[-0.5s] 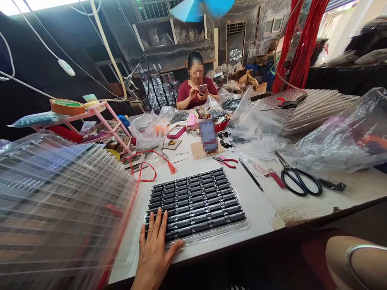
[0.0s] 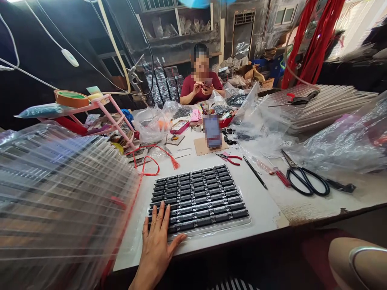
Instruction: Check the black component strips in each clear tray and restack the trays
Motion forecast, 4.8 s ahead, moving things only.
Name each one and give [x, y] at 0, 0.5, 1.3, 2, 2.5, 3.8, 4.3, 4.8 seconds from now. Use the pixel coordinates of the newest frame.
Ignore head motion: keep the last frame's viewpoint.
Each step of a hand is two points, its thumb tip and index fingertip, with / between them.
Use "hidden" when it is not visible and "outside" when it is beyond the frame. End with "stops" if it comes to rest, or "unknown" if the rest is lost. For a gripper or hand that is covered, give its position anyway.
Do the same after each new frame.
left hand: [180, 231]/[168, 206] [182, 233]/[168, 206] [151, 221]/[148, 206] [155, 215]/[150, 203] [181, 208]/[172, 188] [173, 232]/[158, 206] [176, 240]/[159, 209] [175, 237]/[162, 208]

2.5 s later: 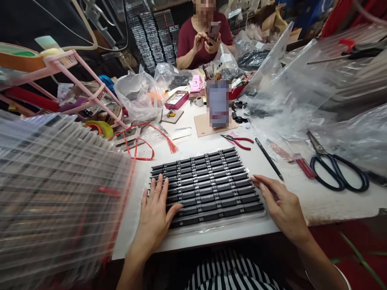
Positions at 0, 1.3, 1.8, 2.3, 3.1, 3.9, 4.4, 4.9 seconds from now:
clear tray of black strips: [204, 190] [205, 193] [204, 193] [202, 190] [200, 196] [198, 202] [195, 214] [195, 214]
clear ribbed plastic tray lid: [27, 169] [27, 169] [27, 169] [27, 169] [27, 169] outside [197, 146] [198, 202]
left hand: [178, 201]/[168, 178] [170, 226]/[152, 199] [174, 233]/[153, 202] [173, 229]/[156, 201] [104, 283]/[112, 268] [107, 255]/[101, 242] [142, 238]/[136, 216] [133, 222]/[137, 205]
right hand: [261, 185]/[254, 177] [261, 189]/[255, 178] [260, 189]/[255, 178] [262, 187]/[254, 178] [259, 194]/[256, 178] [260, 196]/[257, 180] [289, 170]/[266, 147] [253, 188]/[253, 168]

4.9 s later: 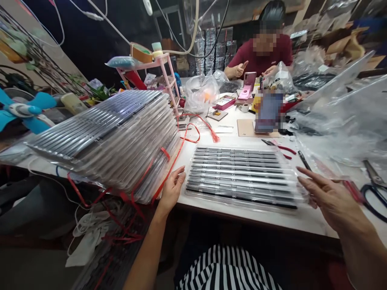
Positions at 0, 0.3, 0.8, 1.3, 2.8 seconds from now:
clear tray of black strips: [241, 179] [241, 179] [241, 179] [241, 175] outside
clear ribbed plastic tray lid: [242, 174] [239, 165] [250, 175] [243, 172] outside
left hand: [186, 173]/[186, 166] [183, 167]/[177, 157] [190, 175]/[186, 167] [198, 162]/[197, 156] outside/[334, 286]
right hand: [295, 178]/[294, 168] [294, 188]/[289, 168] [300, 188]/[292, 180] [287, 179]/[278, 167] unknown

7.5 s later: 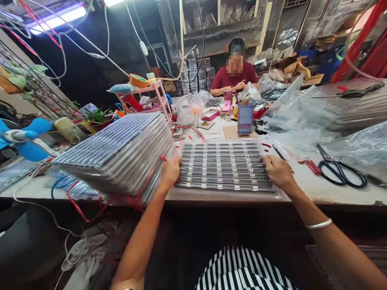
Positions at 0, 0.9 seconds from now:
left hand: [178, 158]/[180, 161] [183, 172]/[185, 168]
right hand: [262, 155]/[263, 163] [264, 169]/[264, 168]

